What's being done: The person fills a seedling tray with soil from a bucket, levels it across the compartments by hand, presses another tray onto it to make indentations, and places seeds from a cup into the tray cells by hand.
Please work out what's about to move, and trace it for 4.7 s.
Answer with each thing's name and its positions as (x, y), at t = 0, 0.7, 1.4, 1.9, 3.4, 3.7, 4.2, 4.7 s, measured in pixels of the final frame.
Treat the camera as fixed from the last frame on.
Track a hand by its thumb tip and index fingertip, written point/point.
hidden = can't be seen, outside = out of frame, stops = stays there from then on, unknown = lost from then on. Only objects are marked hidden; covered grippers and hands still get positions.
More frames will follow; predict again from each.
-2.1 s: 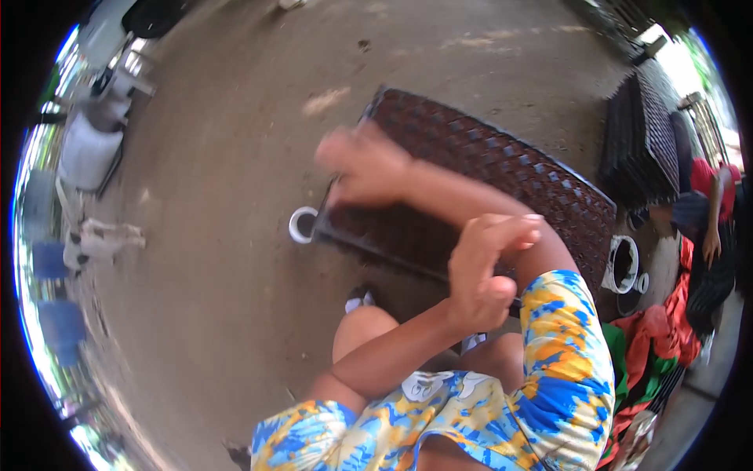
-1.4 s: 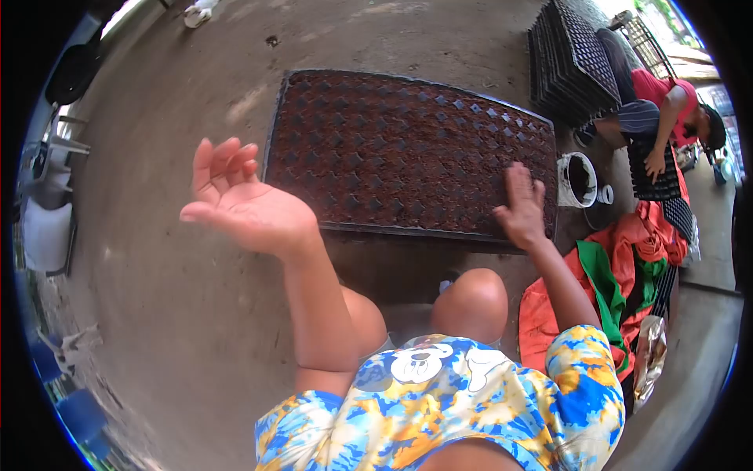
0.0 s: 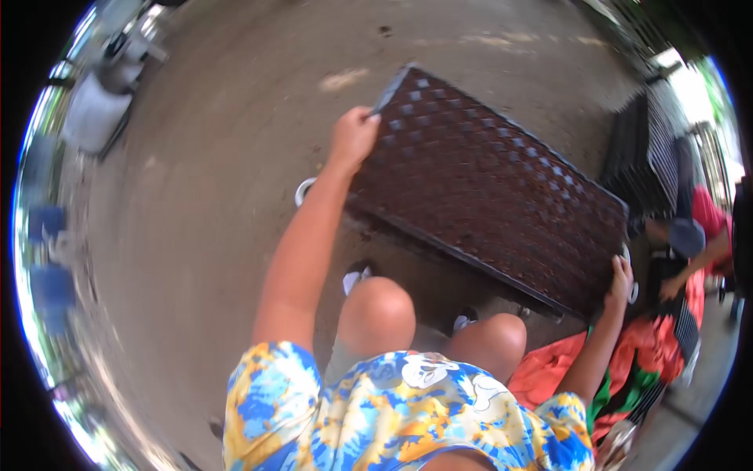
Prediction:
soil-filled black seedling tray: (488, 191) (186, 252) (250, 277) (403, 272) stops
small dibber tool: (526, 312) (526, 312) (526, 312) (526, 312) (526, 312) (551, 307) (597, 296) (602, 218)
left hand: (375, 118)/(372, 116) (155, 320)/(151, 321) (247, 372)/(246, 374) (258, 355)/(261, 360) (270, 131)/(256, 120) (270, 162)/(268, 153) (444, 188)/(439, 155) (446, 189)/(441, 157)
right hand: (616, 257)/(617, 253) (275, 115)/(287, 103) (300, 228)/(300, 221) (302, 257)/(299, 239) (536, 309)/(537, 307) (516, 304)/(522, 302) (594, 294)/(598, 293) (599, 220)/(599, 209)

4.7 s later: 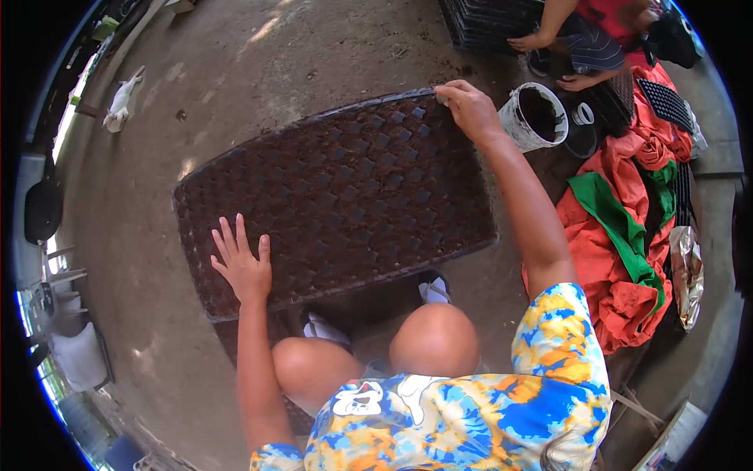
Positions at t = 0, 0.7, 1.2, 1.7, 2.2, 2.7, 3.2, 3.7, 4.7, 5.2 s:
small dibber tool: (442, 98) (463, 137) (469, 173) (486, 211) (484, 237) (459, 221) (447, 181) (436, 139) (408, 113) (418, 147)
right hand: (449, 99)/(438, 89) (471, 140)/(462, 132) (474, 174)/(468, 168) (490, 210)/(485, 203) (491, 239)/(485, 230) (468, 225)/(462, 218) (453, 180)/(450, 178) (444, 139)/(434, 133) (411, 112)/(401, 107) (427, 148)/(415, 141)

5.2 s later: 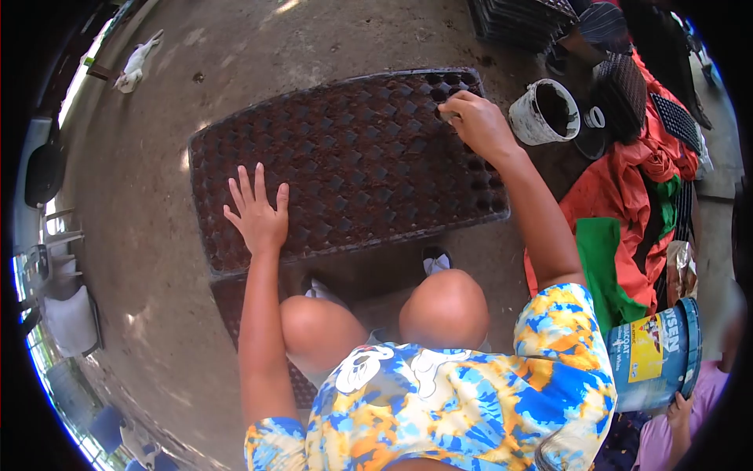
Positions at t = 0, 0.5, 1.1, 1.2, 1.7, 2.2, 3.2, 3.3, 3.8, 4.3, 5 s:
small dibber tool: (445, 115) (452, 154) (466, 200) (464, 216) hidden hidden (409, 84) (407, 79) (392, 102) (399, 141) (406, 180)
right hand: (453, 118)/(443, 110) (458, 156)/(450, 150) (471, 205)/(467, 200) (468, 214)/(463, 210) (447, 202)/(437, 195) (434, 157)/(426, 151) (418, 84)/(405, 79) (416, 79)/(404, 74) (402, 101)/(390, 97) (414, 143)/(398, 138) (420, 183)/(406, 177)

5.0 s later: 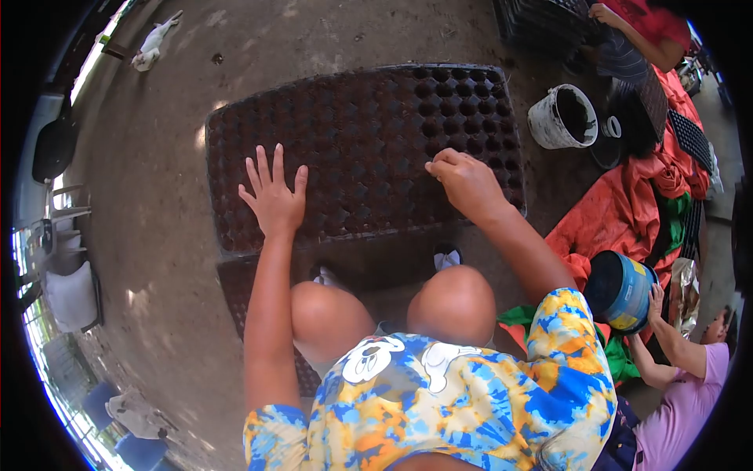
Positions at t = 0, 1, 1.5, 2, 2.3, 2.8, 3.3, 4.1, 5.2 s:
small dibber tool: (432, 172) hidden hidden hidden hidden (393, 69) (406, 100) (414, 160) hidden
right hand: (446, 177)/(432, 169) (402, 224)/(394, 220) (398, 183)/(389, 180) (389, 128)/(377, 126) (379, 103)/(374, 102) (398, 70)/(387, 66) (412, 101)/(398, 96) (423, 159)/(409, 155) (383, 211)/(367, 206)

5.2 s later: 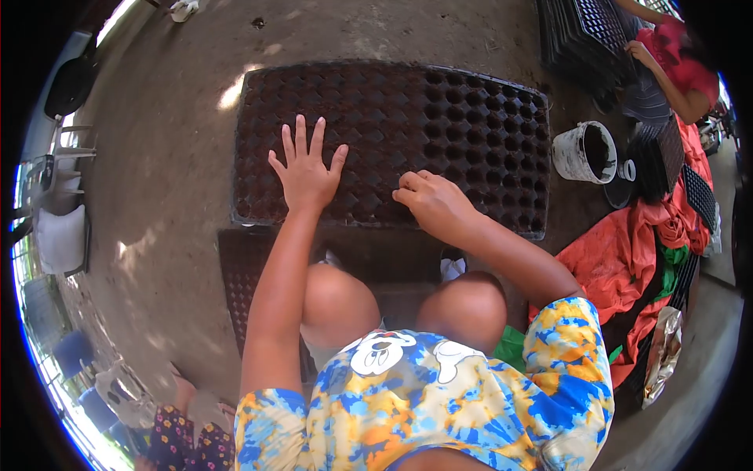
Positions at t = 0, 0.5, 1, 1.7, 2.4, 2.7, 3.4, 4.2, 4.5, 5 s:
small dibber tool: hidden hidden (406, 131) (408, 77) (387, 90) (387, 112) (382, 174) hidden hidden hidden
right hand: (416, 204)/(403, 196) (418, 158)/(400, 150) (414, 128)/(403, 123) (413, 74)/(404, 69) (392, 91)/(381, 86) (393, 112)/(381, 107) (394, 171)/(380, 168) (378, 225)/(369, 221) (352, 226)/(347, 222) (343, 189)/(336, 187)

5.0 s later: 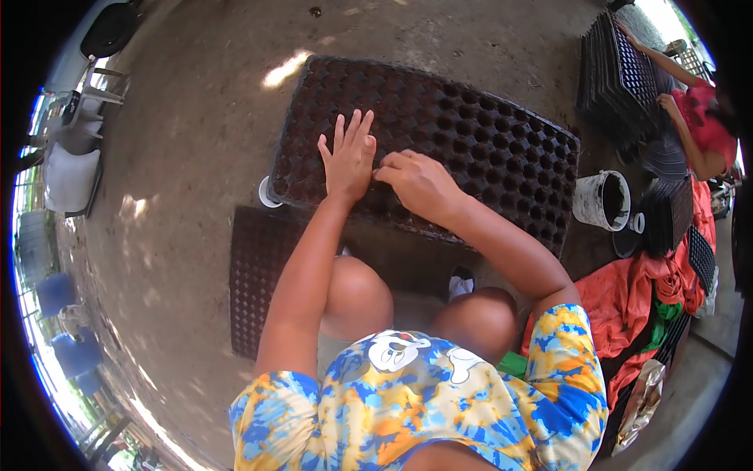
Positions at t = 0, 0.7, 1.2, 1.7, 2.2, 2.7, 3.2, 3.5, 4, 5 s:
small dibber tool: hidden hidden (424, 120) (412, 157) hidden hidden hidden hidden (376, 106) (408, 79)
left hand: (373, 139)/(369, 114) (386, 145)/(372, 117) (391, 147)/(376, 117) (386, 144)/(372, 115) (375, 142)/(366, 109) (289, 136)/(328, 103) (298, 135)/(334, 104) (308, 132)/(339, 103) (351, 136)/(354, 109) (358, 138)/(359, 111)
right hand: (391, 187)/(385, 184) (406, 123)/(393, 118) (426, 119)/(418, 113) (421, 155)/(409, 148) (418, 183)/(401, 176) (361, 217)/(355, 213) (372, 175)/(361, 171) (378, 148)/(363, 144) (382, 112)/(372, 106) (413, 76)/(402, 71)

